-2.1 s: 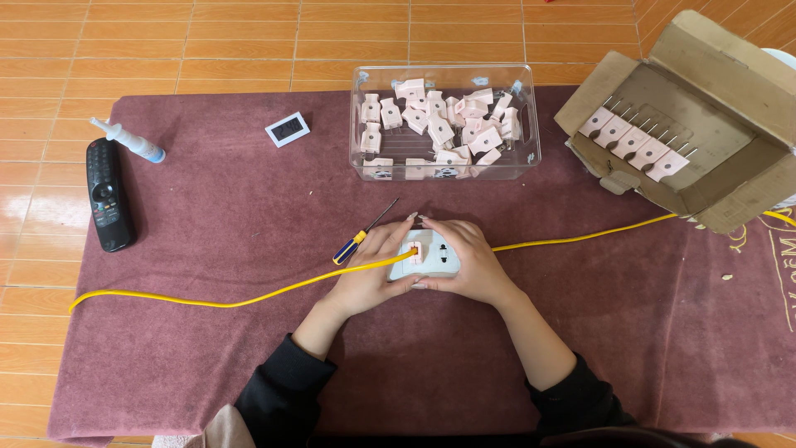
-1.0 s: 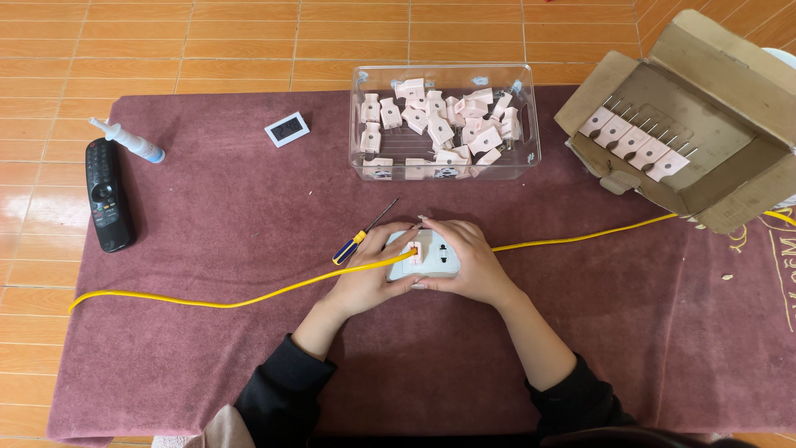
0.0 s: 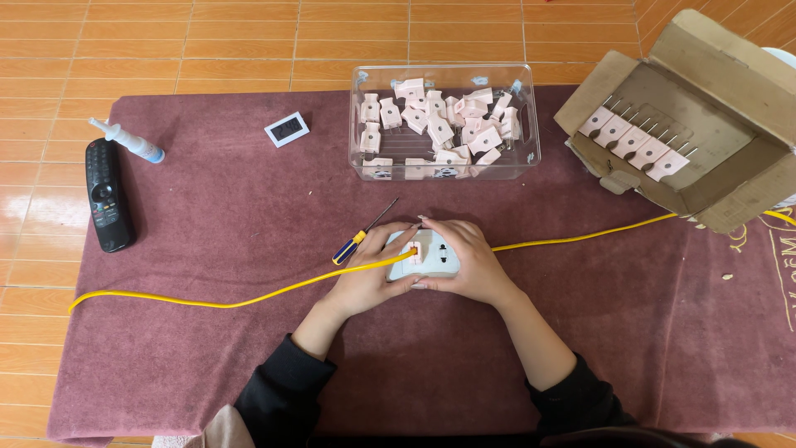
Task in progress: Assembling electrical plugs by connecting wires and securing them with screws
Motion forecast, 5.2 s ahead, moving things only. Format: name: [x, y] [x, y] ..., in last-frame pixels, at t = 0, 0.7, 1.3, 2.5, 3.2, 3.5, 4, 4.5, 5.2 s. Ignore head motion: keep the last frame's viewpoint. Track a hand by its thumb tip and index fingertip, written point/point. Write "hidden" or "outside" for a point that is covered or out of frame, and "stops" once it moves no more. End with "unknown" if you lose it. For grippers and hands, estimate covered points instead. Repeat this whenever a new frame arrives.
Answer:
white socket box: [428, 254] [428, 254] [427, 254] [516, 209] [549, 219] stops
pink plug body: [417, 253] [417, 253] [417, 253] [393, 241] [429, 266] [442, 235] [453, 227] [447, 232] [447, 236]
yellow plug cable: [243, 304] [243, 304] [243, 304] [224, 290] [243, 302] [246, 284] [253, 289] stops
yellow and blue screwdriver: [361, 236] [361, 236] [361, 236] [361, 236] [361, 236] [361, 236] [358, 236] [377, 237] [384, 245]
left hand: [419, 282]/[418, 228] [418, 281]/[411, 219] [418, 281]/[416, 228] [395, 246]/[391, 218] [424, 279]/[438, 248] [424, 282]/[415, 234] [359, 251]/[356, 209] [376, 248]/[379, 234] [384, 248]/[390, 228]
right hand: [419, 287]/[424, 220] [421, 286]/[425, 220] [419, 287]/[423, 220] [501, 237]/[544, 182] [434, 245]/[425, 264] [445, 237]/[445, 224] [462, 222]/[452, 204] [460, 224]/[446, 212] [448, 237]/[448, 218]

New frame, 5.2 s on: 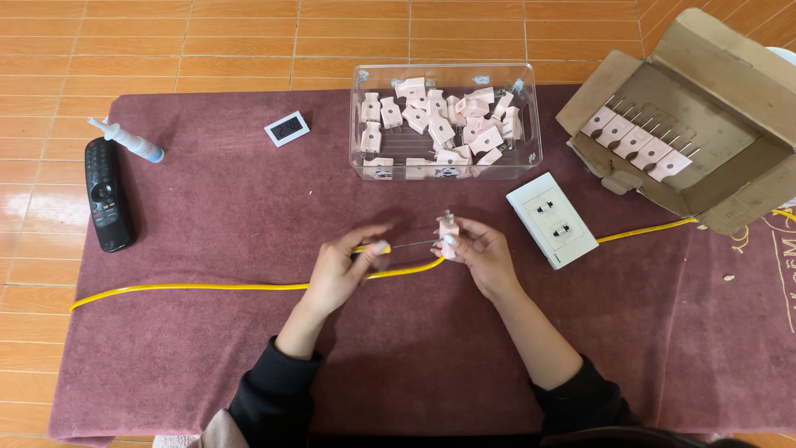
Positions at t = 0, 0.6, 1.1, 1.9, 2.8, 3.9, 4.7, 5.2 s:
pink plug body: [448, 238] [445, 240] [446, 237] [448, 238] [445, 240] [465, 234] [468, 227] [467, 212]
pink plug cover half: hidden hidden hidden hidden hidden [443, 241] [448, 207] [449, 194]
yellow and blue screwdriver: [384, 248] [383, 243] [385, 249] [385, 242] [382, 249] [379, 247] [406, 282] [407, 283]
left hand: [384, 250]/[391, 230] [382, 248]/[390, 231] [378, 244]/[389, 239] [384, 249]/[391, 231] [379, 242]/[388, 233] [389, 255]/[383, 246] [407, 274]/[418, 266] [407, 276]/[415, 270]
right hand: [448, 238]/[448, 219] [444, 239]/[445, 223] [444, 238]/[444, 221] [446, 237]/[447, 221] [442, 241]/[445, 224] [441, 245]/[450, 218] [474, 225]/[465, 191] [462, 229]/[465, 213]

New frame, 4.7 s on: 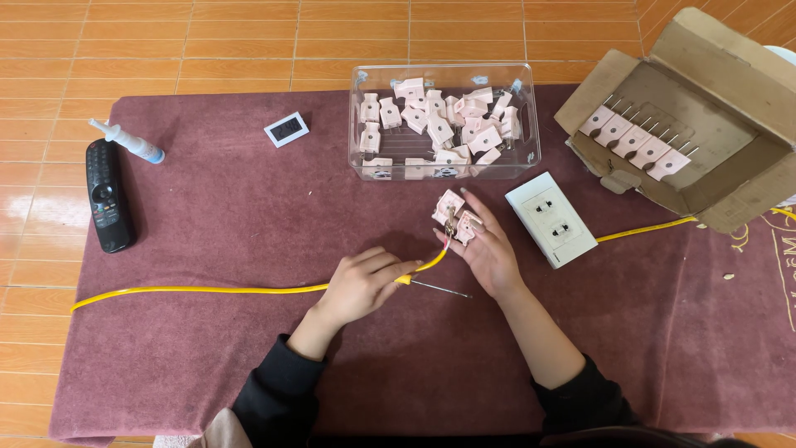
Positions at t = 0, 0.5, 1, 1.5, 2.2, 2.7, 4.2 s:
yellow and blue screwdriver: [405, 280] [407, 281] [406, 279] [384, 252] [385, 248] [381, 251] [394, 279]
left hand: [407, 273]/[417, 265] [407, 275]/[414, 269] [405, 272]/[412, 266] [388, 258]/[393, 235] [386, 252]/[389, 243] [377, 246]/[384, 229] [394, 285]/[394, 273]
right hand: [473, 224]/[464, 191] [462, 229]/[465, 212] [452, 233]/[455, 218] [451, 234]/[455, 218] [448, 236]/[451, 225] [446, 242]/[451, 236] [449, 235]/[450, 231]

